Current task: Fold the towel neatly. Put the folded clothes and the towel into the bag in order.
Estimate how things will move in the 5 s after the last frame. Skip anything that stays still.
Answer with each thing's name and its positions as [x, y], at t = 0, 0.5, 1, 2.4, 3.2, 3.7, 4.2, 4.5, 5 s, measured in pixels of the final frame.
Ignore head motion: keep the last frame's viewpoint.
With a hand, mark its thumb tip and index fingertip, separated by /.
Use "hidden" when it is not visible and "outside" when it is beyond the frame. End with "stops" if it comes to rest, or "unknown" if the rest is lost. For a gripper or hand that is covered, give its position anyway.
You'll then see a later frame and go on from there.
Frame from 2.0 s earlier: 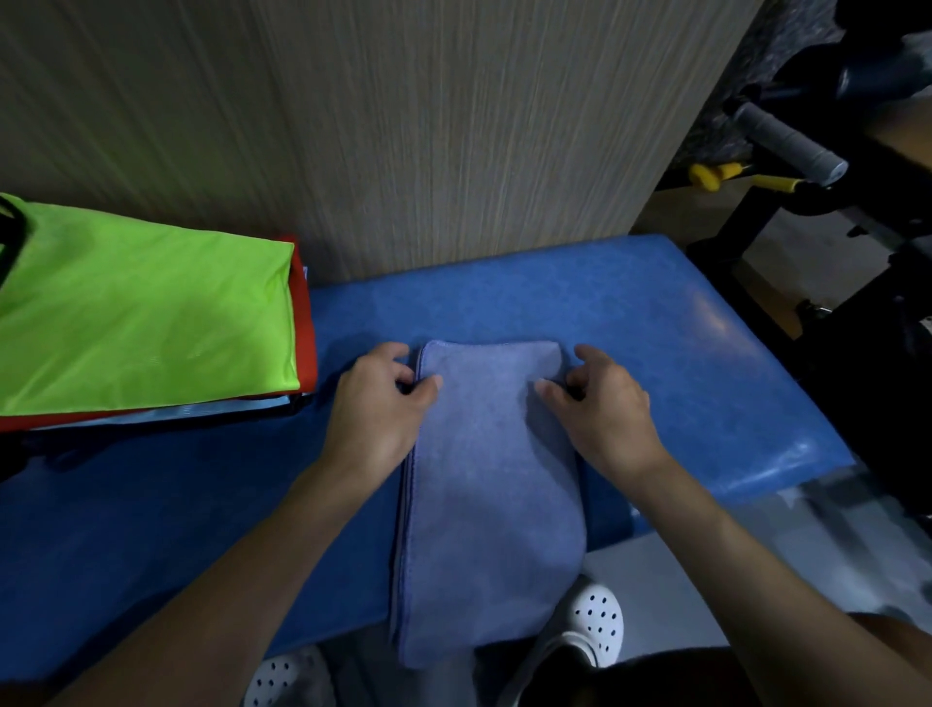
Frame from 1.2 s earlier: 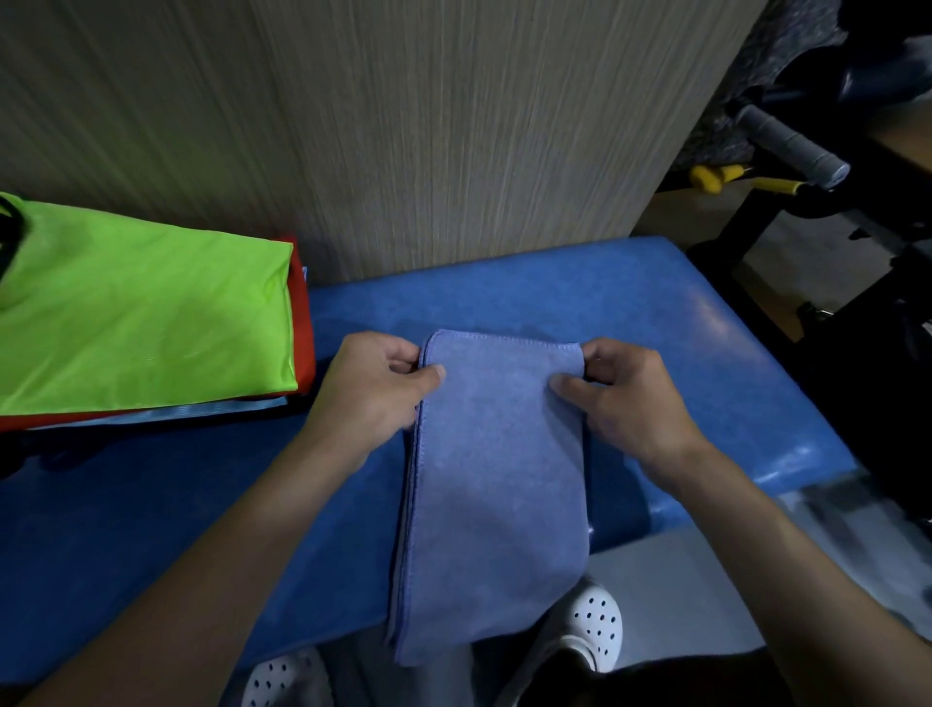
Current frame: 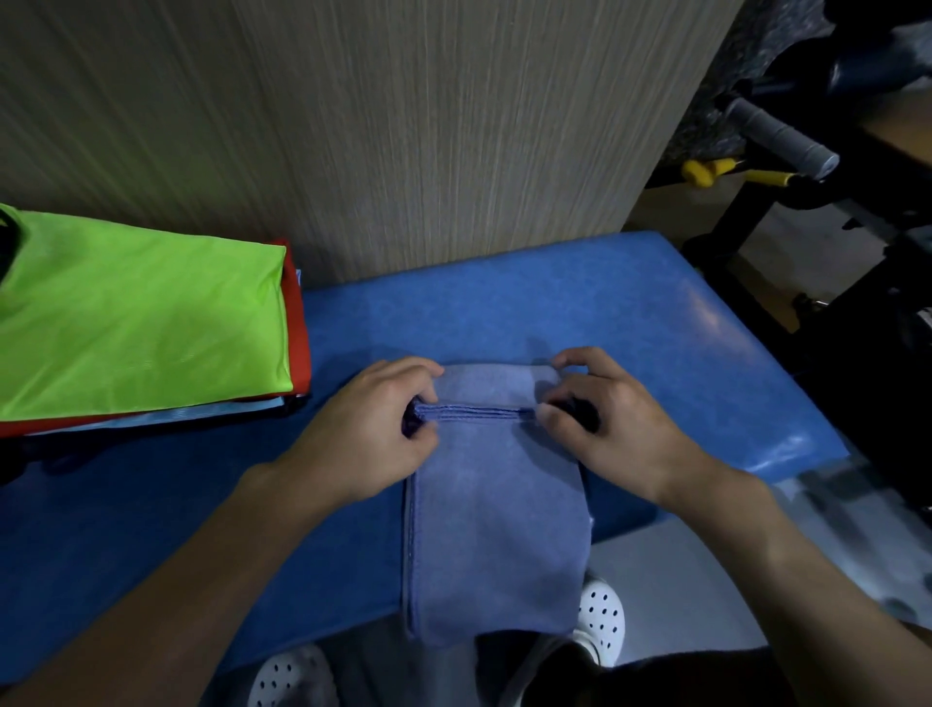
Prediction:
lavender towel: [498, 496] [498, 495] [502, 476] [523, 487] [254, 499] [30, 570] [19, 591] [41, 557] [41, 557]
left hand: [437, 425]/[428, 416] [448, 419]/[432, 369] [448, 410]/[453, 372] [503, 511]/[514, 428] [236, 577]/[223, 504] outside outside outside outside
right hand: [538, 405]/[547, 416] [541, 423]/[548, 345] [534, 422]/[542, 377] [549, 503]/[530, 418] [229, 521]/[304, 409] [13, 576]/[79, 493] outside outside outside

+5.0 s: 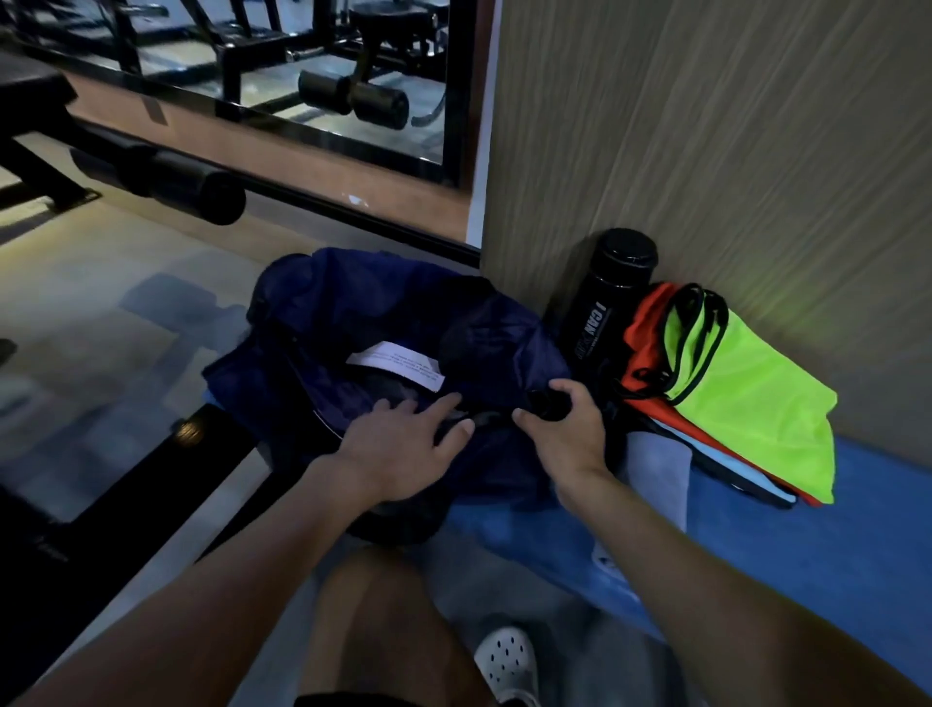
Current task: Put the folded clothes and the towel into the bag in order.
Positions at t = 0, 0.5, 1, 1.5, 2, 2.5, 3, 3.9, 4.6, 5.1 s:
navy duffel bag: [393, 379] [404, 390] [405, 393] [387, 377] [580, 341] outside outside outside stops
left hand: [468, 425]/[455, 392] [321, 352]/[311, 322] [321, 348]/[298, 299] [281, 319]/[230, 258] [497, 219]/[415, 101] outside outside outside [741, 408]/[710, 386] [748, 409]/[725, 374]
right hand: [511, 408]/[543, 381] [521, 415]/[550, 386] [521, 407]/[553, 382] [531, 366]/[564, 327] [926, 371]/outside outside outside outside [826, 421]/[814, 420] [787, 394]/[809, 388]

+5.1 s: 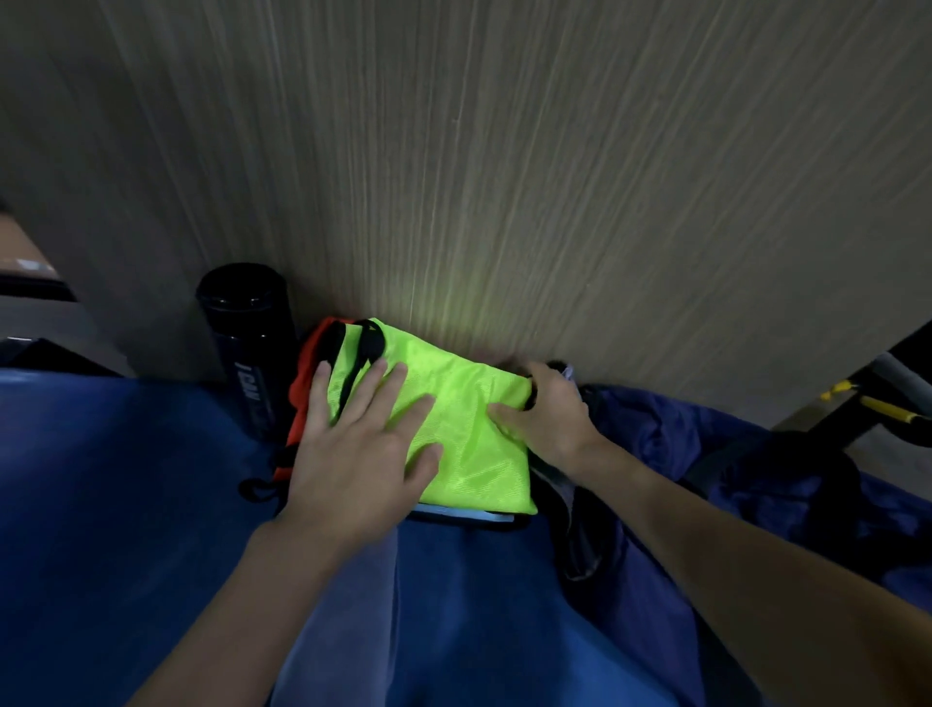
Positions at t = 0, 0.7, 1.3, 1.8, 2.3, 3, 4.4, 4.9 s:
neon green garment with black trim: [437, 420] [436, 418] [437, 422] [430, 409] [431, 429] [401, 413] [701, 528] outside
left hand: [433, 444]/[419, 403] [433, 443]/[418, 398] [430, 443]/[419, 395] [415, 422]/[409, 376] [420, 447]/[405, 387] [384, 385]/[388, 345] [629, 495]/[627, 460] [796, 618]/[811, 544]
right hand: [480, 406]/[504, 390] [483, 416]/[496, 398] [480, 422]/[482, 396] [465, 376]/[464, 361] [475, 457]/[496, 453] [422, 351]/[419, 370] [710, 486]/[734, 393] [842, 632]/[862, 576]

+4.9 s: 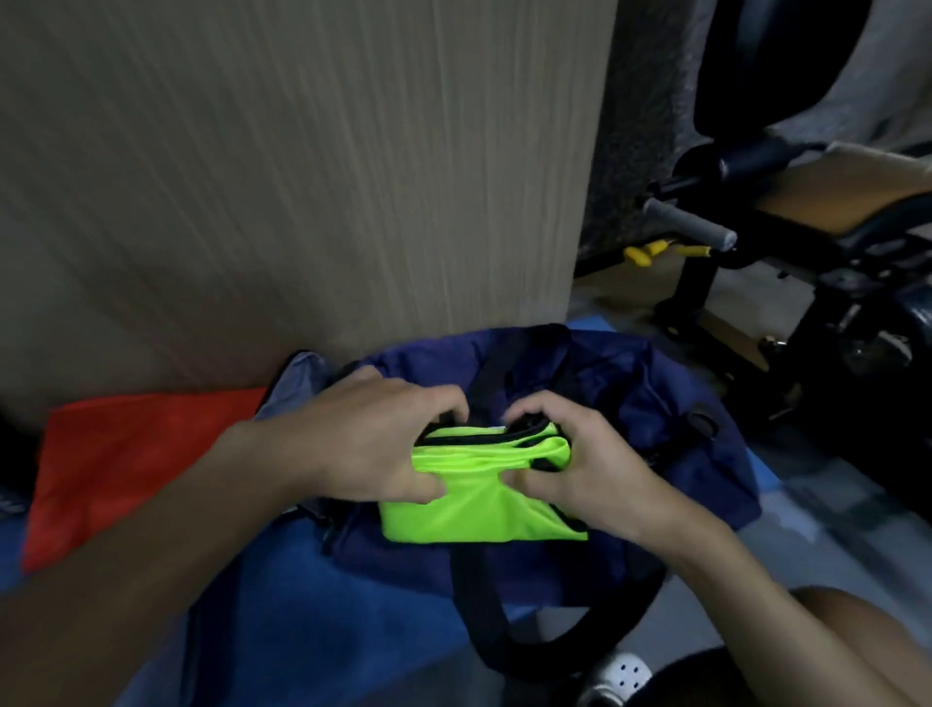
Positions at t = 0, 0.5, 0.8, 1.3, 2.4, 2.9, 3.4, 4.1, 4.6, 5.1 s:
navy duffel bag: [546, 430] [546, 430] [546, 430] [546, 430] [529, 459] [517, 458] [554, 458] [544, 460] [548, 445] [544, 453]
neon green garment with black trim: [481, 488] [550, 485] [570, 501] [603, 515] [625, 521] [605, 507] [508, 424] [474, 438] [451, 408] [448, 416]
left hand: [453, 484]/[468, 420] [534, 440]/[543, 385] [569, 454]/[566, 389] [607, 461]/[583, 375] [495, 434]/[505, 423] [500, 399]/[514, 369] [526, 289]/[541, 296] [469, 359]/[473, 318] [460, 342]/[473, 287] [436, 379]/[454, 301]
right hand: [501, 477]/[500, 427] [564, 464]/[559, 442] [577, 488]/[582, 430] [595, 487]/[602, 398] [624, 478]/[643, 401] [608, 462]/[641, 376] [526, 383]/[546, 339] [487, 418]/[499, 392] [464, 400]/[465, 379] [452, 459]/[446, 417]

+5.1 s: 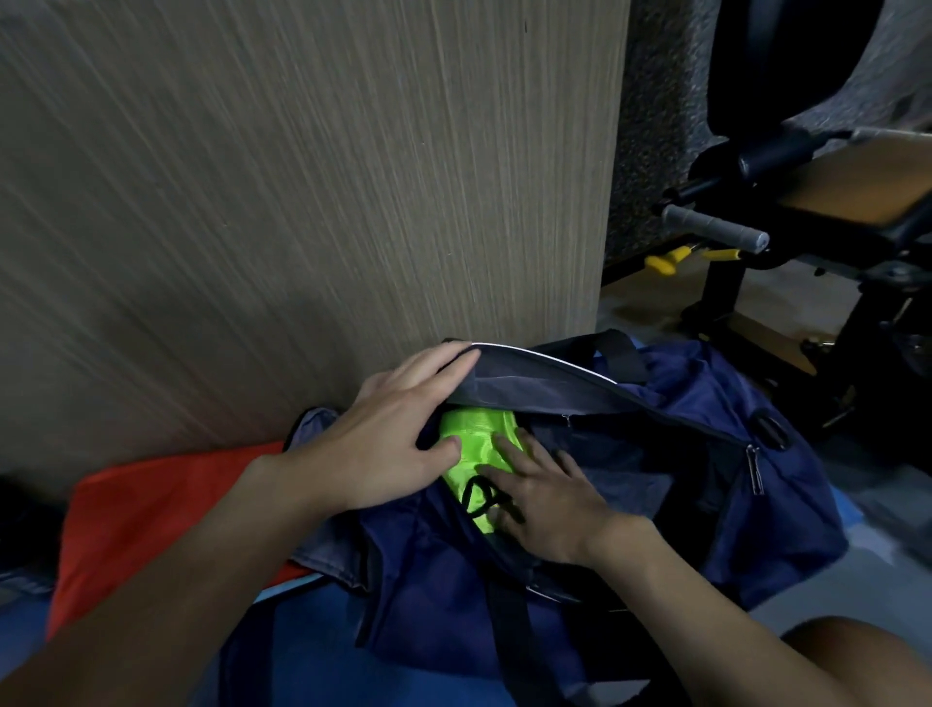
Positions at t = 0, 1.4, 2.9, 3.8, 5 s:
navy duffel bag: [590, 503] [592, 504] [586, 479] stops
neon green garment with black trim: [478, 459] [461, 441] hidden hidden hidden
red garment: [138, 518] [138, 518] [138, 518] [199, 533] [111, 561]
left hand: [465, 433]/[476, 343] [426, 447]/[468, 351] [183, 562]/[201, 529] [196, 543]/[201, 496] [24, 509]/[75, 477]
right hand: [486, 509]/[476, 460] [463, 498]/[452, 438] [214, 567]/[205, 521] [285, 469]/[300, 452] [127, 471]/[136, 455]

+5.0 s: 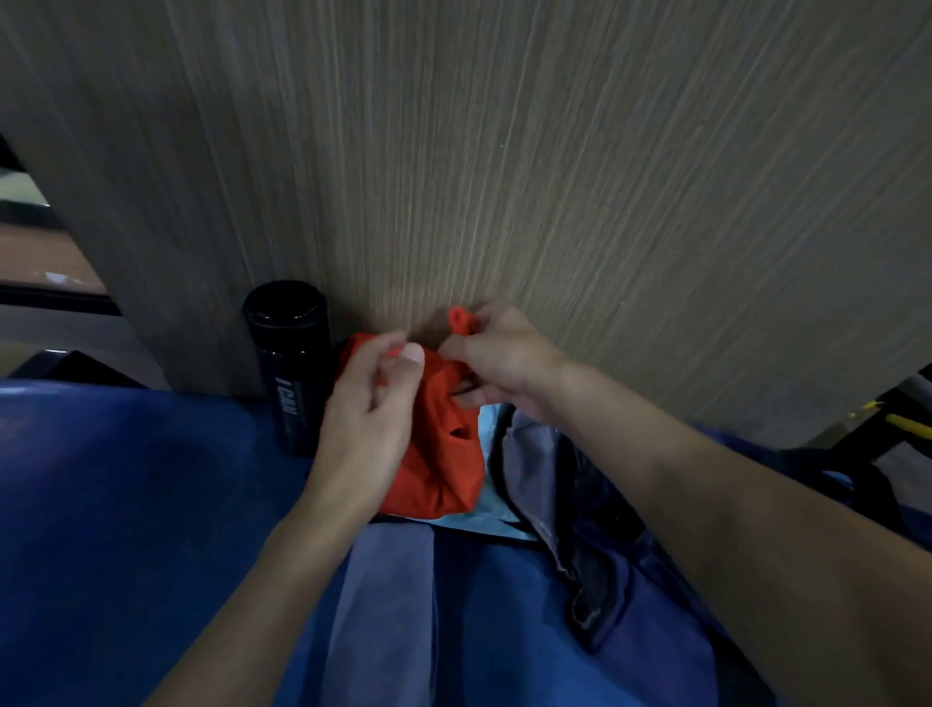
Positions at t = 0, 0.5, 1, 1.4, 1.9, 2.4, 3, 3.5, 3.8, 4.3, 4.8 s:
navy duffel bag: [684, 583] [684, 583] [684, 583] [684, 583] [684, 583] [684, 583] [684, 583] [861, 642] [803, 620] [846, 638] outside
red garment: [433, 433] [408, 424] [396, 418] [467, 409] [814, 568] outside outside outside outside outside outside
left hand: [418, 349]/[412, 334] [378, 427]/[355, 348] [329, 439]/[345, 378] [446, 402]/[364, 339] [741, 545]/[732, 476] outside outside [872, 642]/[886, 599] [816, 621]/[816, 603] [881, 511]/[909, 531] outside
right hand: [440, 351]/[438, 338] [422, 393]/[467, 373] [396, 373]/[423, 362] [485, 366]/[482, 338] [840, 561]/[812, 434] outside outside outside outside outside outside

